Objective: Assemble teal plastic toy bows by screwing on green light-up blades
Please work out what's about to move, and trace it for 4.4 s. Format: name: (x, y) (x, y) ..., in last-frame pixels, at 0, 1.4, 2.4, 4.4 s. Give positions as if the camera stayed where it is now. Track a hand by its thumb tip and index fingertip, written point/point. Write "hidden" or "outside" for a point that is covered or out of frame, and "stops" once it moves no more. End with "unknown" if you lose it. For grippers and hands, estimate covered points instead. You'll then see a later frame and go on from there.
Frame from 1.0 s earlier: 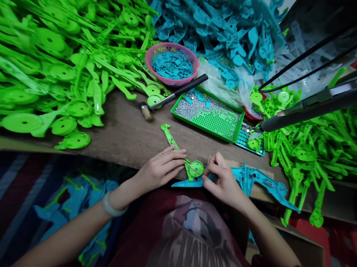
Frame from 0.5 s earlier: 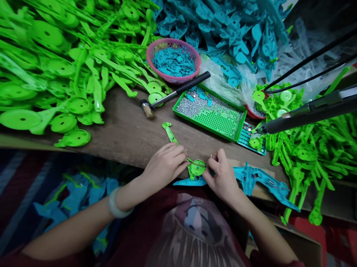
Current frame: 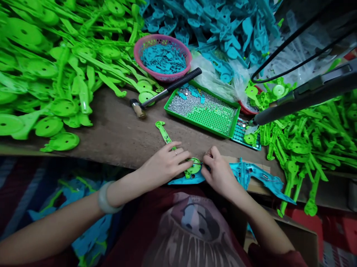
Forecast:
teal toy bow body: (239, 172) (246, 170) (228, 167) (233, 169)
green blade half with wiring: (170, 144) (178, 148) stops
left hand: (187, 163)/(190, 165) (198, 171)/(205, 168) (212, 170)/(218, 165) (217, 191)/(221, 177)
right hand: (203, 165)/(203, 170) (220, 170)/(213, 165) (234, 172)/(225, 169) unknown

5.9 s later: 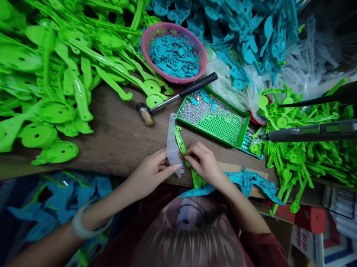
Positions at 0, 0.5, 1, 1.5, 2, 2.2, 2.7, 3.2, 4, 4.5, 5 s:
green blade half with wiring: (184, 150) (186, 155) (187, 158) (185, 154) (185, 152) (184, 152) (185, 153) (188, 165) stops
translucent plastic blade insert: (173, 147) (178, 158) (174, 155) (172, 150) (174, 148) (174, 147) (175, 148) (173, 163) (182, 164) (182, 164) (181, 170)
left hand: (181, 165)/(181, 161) (191, 175)/(189, 171) (187, 171)/(186, 165) (178, 169)/(186, 158) (178, 167)/(191, 153) (177, 167)/(191, 154) (176, 169)/(187, 159) (187, 176)/(181, 171) (181, 138)/(171, 139) (180, 132)/(166, 138) (158, 162)/(159, 169)
right hand: (187, 157)/(185, 160) (192, 161)/(181, 160) (193, 171)/(193, 172) (191, 167)/(190, 169) (189, 167)/(189, 170) (188, 166)/(188, 170) (190, 174)/(186, 166) (211, 170)/(208, 169) (194, 187)/(192, 177) (199, 190)/(195, 179) (104, 67)/(108, 65)

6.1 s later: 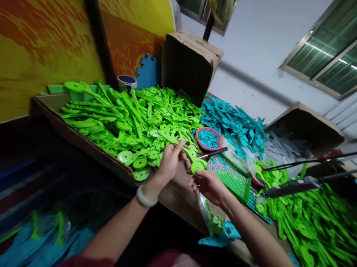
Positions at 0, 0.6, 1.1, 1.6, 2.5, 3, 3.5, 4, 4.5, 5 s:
teal toy bow body: (230, 231) (230, 231) (230, 231) (230, 231) (230, 231) (230, 231) (230, 231) (230, 231) (230, 231) (242, 214)
long green plastic arm with disc: (181, 147) (155, 133) (155, 133) (155, 133) hidden hidden hidden hidden hidden hidden
green blade cover with disc: hidden hidden (186, 142) (218, 190) (206, 198) (209, 200) (211, 196) (211, 198) (208, 198) (207, 199)
left hand: (181, 137)/(183, 141) (181, 191)/(187, 183) (178, 168)/(178, 159) (219, 173)/(220, 170) (204, 219)/(215, 218) (213, 241)/(221, 227) (211, 217)/(216, 220) (213, 225)/(217, 230) (213, 232)/(217, 231) (197, 199)/(204, 195)
right hand: (197, 169)/(191, 172) (187, 119)/(190, 115) (199, 149)/(199, 150) (218, 226)/(222, 200) (215, 239)/(213, 212) (219, 235)/(216, 214) (245, 202)/(244, 216) (232, 194)/(230, 212) (221, 161)/(222, 180) (203, 188)/(205, 178)

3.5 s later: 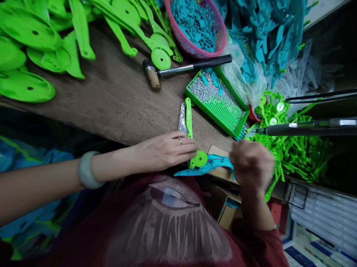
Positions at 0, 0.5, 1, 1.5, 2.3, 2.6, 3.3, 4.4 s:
teal toy bow body: (220, 162) (220, 162) (220, 162) (223, 150) (229, 148) (219, 154) (210, 160) (233, 155)
translucent plastic blade insert: (182, 124) (182, 124) (182, 124) (182, 146) (180, 128) (180, 131) (178, 138) (181, 138)
green blade cover with disc: (190, 133) (192, 134) (190, 134) (189, 142) (189, 136) (188, 137) (188, 144) (188, 141)
gray electric screwdriver: (312, 128) (312, 128) (312, 128) (312, 128) (312, 128) (312, 128) (312, 128) (313, 101)
left hand: (188, 155)/(195, 157) (190, 164)/(195, 166) (191, 168)/(195, 166) (166, 138)/(179, 132) (181, 153)/(190, 148) (184, 159)/(197, 153) (184, 164)/(196, 156) unknown
right hand: (251, 157)/(237, 168) (224, 133)/(214, 152) (226, 60)/(214, 115) (180, 121)/(184, 107) (183, 123)/(182, 106) (191, 124)/(181, 109) (152, 92)/(173, 124) (286, 96)/(287, 93)

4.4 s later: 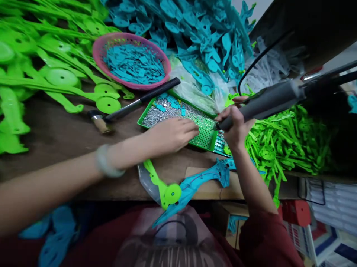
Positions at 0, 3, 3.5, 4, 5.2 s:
gray electric screwdriver: (261, 105) outside (206, 265) (167, 258) (230, 108)
right hand: (232, 108)/(236, 102) outside (168, 263)/(170, 244) (172, 189)/(169, 168) (214, 105)/(219, 103)

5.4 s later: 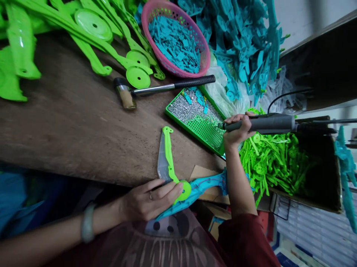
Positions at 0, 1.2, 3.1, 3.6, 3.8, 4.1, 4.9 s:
teal toy bow body: (216, 181) (216, 181) (216, 181) (216, 181) (216, 198) (215, 223) (205, 204)
translucent plastic blade insert: (162, 161) (162, 161) (162, 161) (162, 161) (158, 165) (146, 175) (165, 185)
green blade cover with disc: (170, 165) (170, 165) (170, 165) (170, 165) (166, 169) (156, 180) (175, 186)
gray electric screwdriver: (261, 124) (298, 203) (240, 137) (250, 131) (328, 161) (290, 182) (281, 117)
left hand: (172, 198)/(183, 192) (169, 202)/(183, 198) (171, 213)/(180, 205) (155, 207)/(172, 201) unknown
right hand: (246, 116)/(247, 116) (220, 187)/(239, 158) (174, 135)/(174, 133) (194, 137)/(201, 114) (285, 159)/(297, 150) (267, 176)/(275, 173) (221, 247)/(215, 244)

